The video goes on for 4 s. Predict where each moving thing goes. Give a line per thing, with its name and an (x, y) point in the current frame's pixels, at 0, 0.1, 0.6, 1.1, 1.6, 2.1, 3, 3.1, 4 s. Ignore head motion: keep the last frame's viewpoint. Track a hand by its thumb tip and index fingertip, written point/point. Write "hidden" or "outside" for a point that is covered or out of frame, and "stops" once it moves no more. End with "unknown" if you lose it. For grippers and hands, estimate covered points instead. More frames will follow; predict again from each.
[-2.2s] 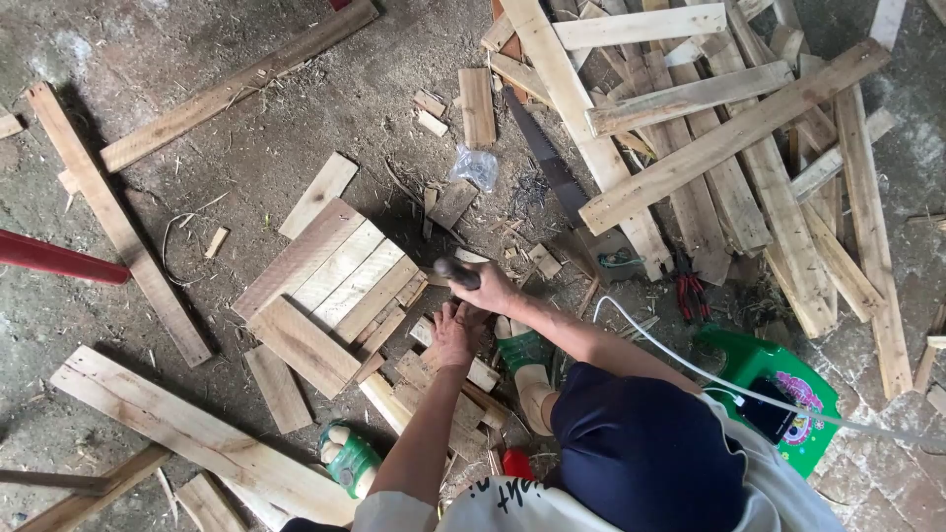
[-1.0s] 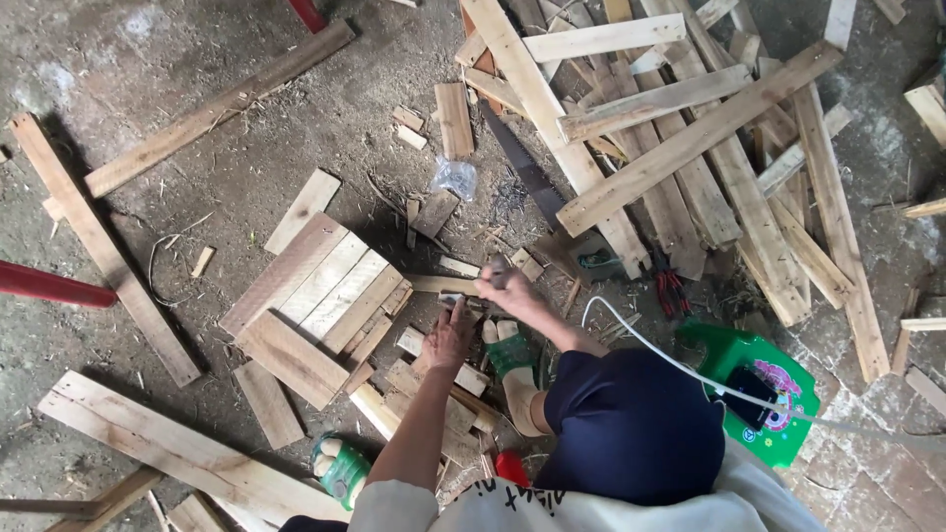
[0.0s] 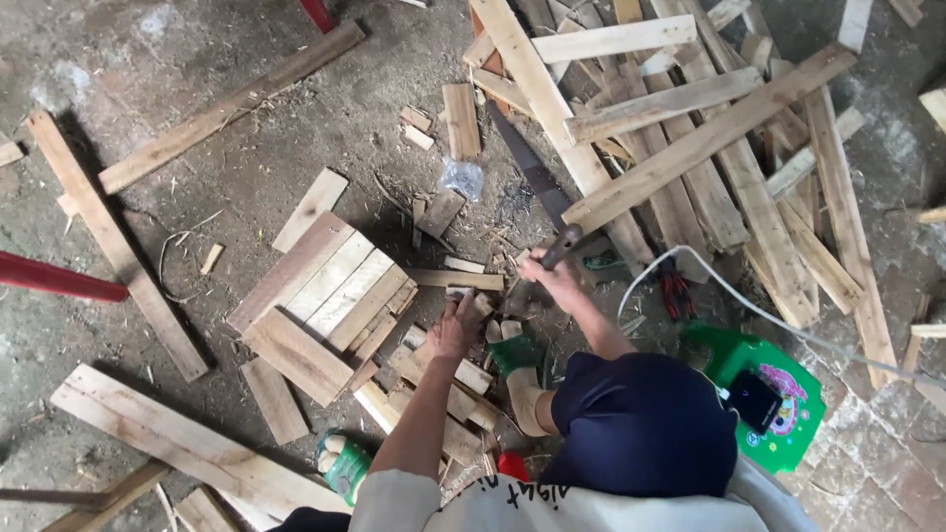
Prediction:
claw hammer: (542, 266) (543, 264) (594, 281) (510, 267) (490, 261) (464, 264) (504, 247) (489, 260) (545, 263)
left hand: (478, 325)/(472, 292) (479, 326)/(474, 293) (477, 323)/(469, 290) (471, 320)/(459, 291) (471, 324)/(454, 303) (468, 324)/(453, 308) (467, 326)/(449, 303) (465, 325)/(450, 300) (468, 325)/(455, 308)
right hand: (523, 258)/(525, 270) (520, 257)/(524, 261) (610, 248)/(607, 266) (487, 274)/(495, 280) (475, 271)/(491, 276) (457, 276)/(470, 279) (478, 258)/(486, 263) (466, 266)/(477, 271) (550, 241)/(546, 247)

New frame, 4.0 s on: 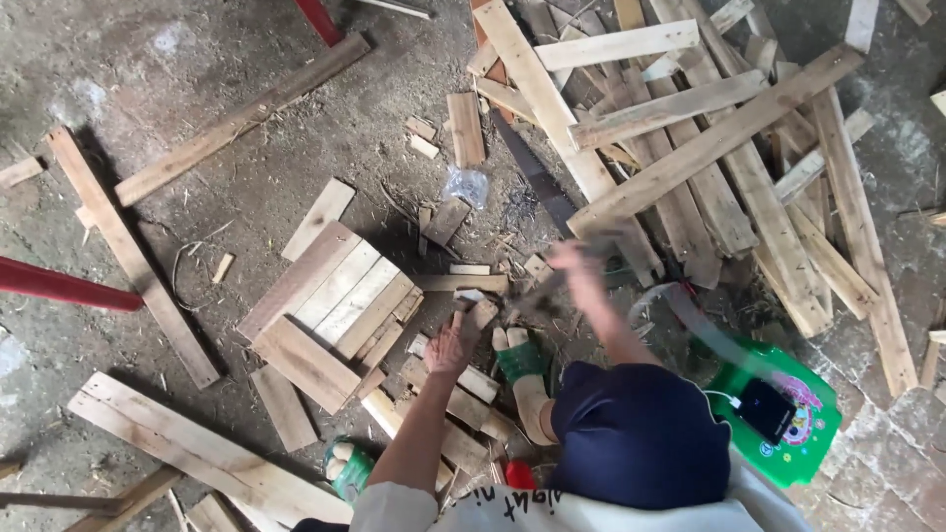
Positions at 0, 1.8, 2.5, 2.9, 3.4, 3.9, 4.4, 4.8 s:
claw hammer: (553, 278) (459, 302) (519, 261) (520, 249) (504, 259) (485, 277) (506, 261) (482, 261)
short pale wooden slat: (476, 321) (465, 329) (469, 329) (470, 322) (479, 325) (468, 324) (451, 328) (444, 365)
left hand: (477, 340)/(464, 323) (471, 341)/(459, 311) (484, 337)/(458, 322) (468, 333)/(465, 318) (475, 344)/(472, 313) (468, 326)/(462, 305) (417, 325)/(416, 324) (442, 348)/(438, 352)
right hand: (557, 256)/(553, 262) (470, 300)/(476, 288) (491, 270)/(500, 272) (492, 261)/(495, 265) (481, 273)/(486, 275) (469, 289)/(474, 284) (479, 277)/(484, 279) (466, 282)/(471, 282)

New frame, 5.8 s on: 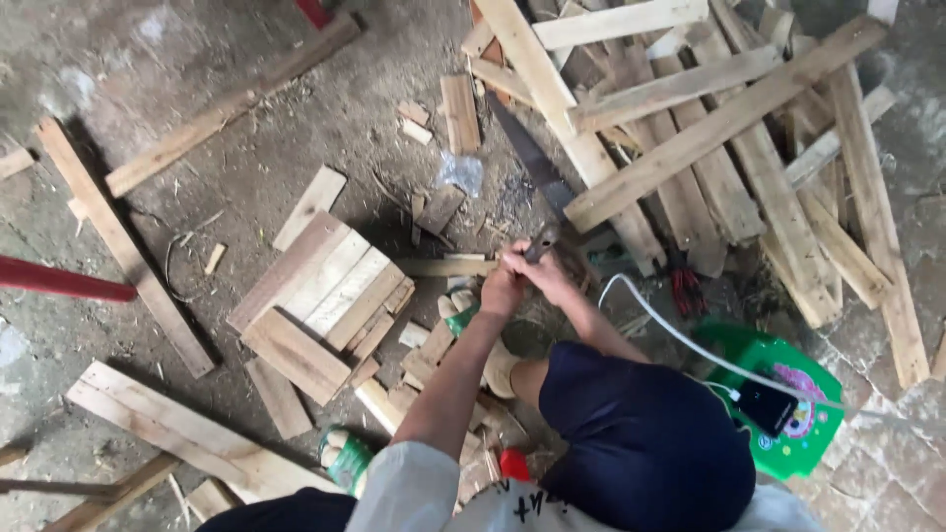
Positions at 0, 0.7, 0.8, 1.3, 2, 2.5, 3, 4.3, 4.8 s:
claw hammer: (534, 254) (549, 256) (544, 242) (617, 285) (487, 253) (468, 245) (448, 246) (470, 251) (528, 253)
short pale wooden slat: (438, 343) (438, 343) (438, 343) (438, 343) (431, 317) (425, 327) (417, 332) (424, 330) (418, 344)
left hand: (526, 274)/(522, 271) (531, 270)/(529, 267) (530, 274)/(527, 268) (566, 303)/(566, 290) (441, 328)/(427, 306) (441, 341)/(429, 306) (446, 341)/(434, 307) (440, 341)/(428, 316) (440, 341)/(430, 318)
right hand: (503, 256)/(507, 261) (516, 240)/(519, 245) (508, 245)/(511, 249) (583, 263)/(575, 286) (471, 259)/(491, 267) (455, 254)/(471, 257) (442, 256)/(455, 256) (450, 252)/(457, 252) (498, 238)/(505, 236)

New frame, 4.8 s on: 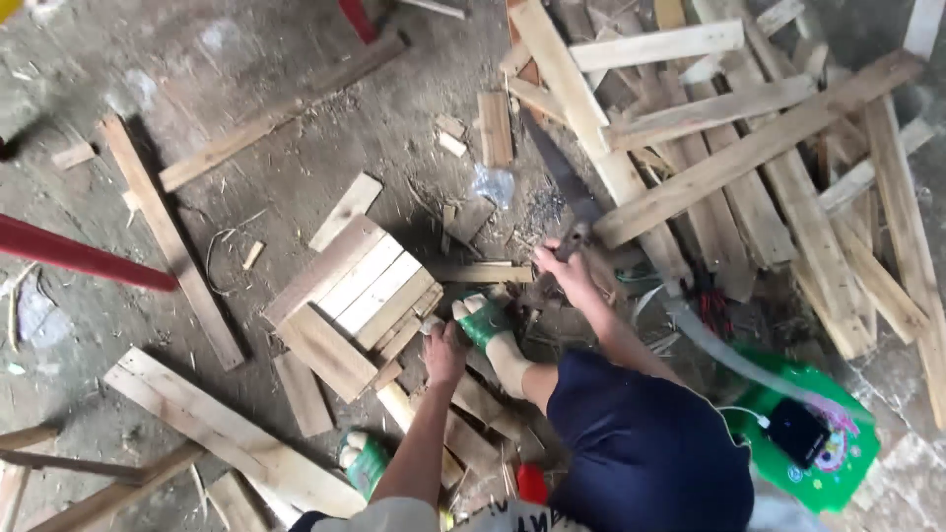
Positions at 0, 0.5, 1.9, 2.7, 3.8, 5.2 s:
claw hammer: (559, 256) (610, 267) (567, 261) (604, 281) (532, 244) (536, 246)
right hand: (530, 238)/(536, 238) (601, 252)/(619, 245) (550, 233)/(556, 234) (618, 241)/(617, 254) (501, 246)/(511, 247) (516, 253)/(522, 263)

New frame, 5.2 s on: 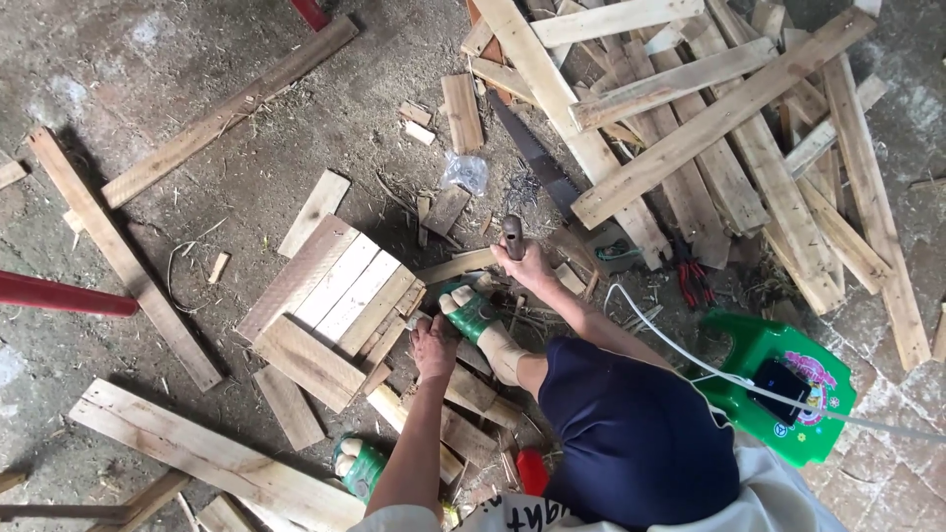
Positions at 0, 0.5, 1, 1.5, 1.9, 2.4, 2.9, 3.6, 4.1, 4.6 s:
claw hammer: (513, 241) (501, 239) (434, 266) (535, 215) (479, 237) (521, 228) (569, 225) (600, 237) (611, 269) (512, 261)
short pale wooden slat: (442, 331) (445, 329) (442, 322) (438, 318) (437, 322) (438, 325) (444, 326) (450, 302) (449, 284) (467, 301)
left hand: (459, 340)/(445, 320) (453, 342)/(444, 320) (456, 336)/(442, 314) (445, 335)/(438, 316) (450, 335)/(437, 314) (453, 335)/(439, 317) (451, 342)/(441, 317) (462, 323)/(443, 310) (457, 312)/(442, 292) (468, 322)/(458, 292)
right hand: (493, 250)/(501, 259) (485, 247)/(495, 257) (443, 273)/(445, 265) (507, 230)/(508, 237) (478, 243)/(483, 252) (505, 240)/(505, 241) (542, 211)/(541, 219) (574, 221)/(578, 248) (573, 273)/(578, 287) (497, 264)/(508, 268)

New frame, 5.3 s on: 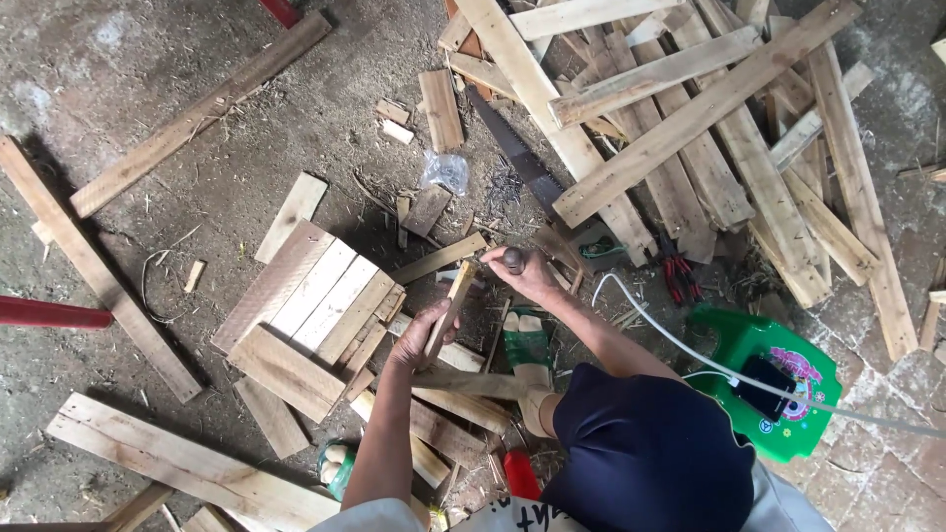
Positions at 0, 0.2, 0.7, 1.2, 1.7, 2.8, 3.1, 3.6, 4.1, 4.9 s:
claw hammer: (511, 263) (502, 264) (504, 263) (513, 264) (526, 294) (507, 284) stops
short pale wooden slat: (446, 313) (454, 316) (460, 307) (466, 284) (226, 324) (242, 342) (239, 326) (294, 277) (306, 263) (310, 267)
short brownish wooden slat: (476, 384) (476, 384) (476, 384) (476, 384) (476, 384) (476, 384) (427, 391) (363, 329) (322, 283) (317, 281)
left hand: (448, 301)/(460, 304) (448, 301)/(466, 311) (447, 283)/(474, 319) (473, 295)/(472, 304) (277, 317)/(233, 329) (284, 341)/(229, 348) (277, 326)/(229, 329) (320, 292)/(282, 269) (329, 284)/(300, 257) (326, 278)/(307, 258)
right hand: (492, 264)/(485, 257) (486, 270)/(477, 257) (481, 271)/(478, 249) (489, 269)/(479, 247) (532, 322)/(538, 308) (473, 368)/(484, 354) (475, 374)/(480, 353) (426, 300)/(437, 293) (382, 273)/(393, 269) (389, 283)/(392, 264)

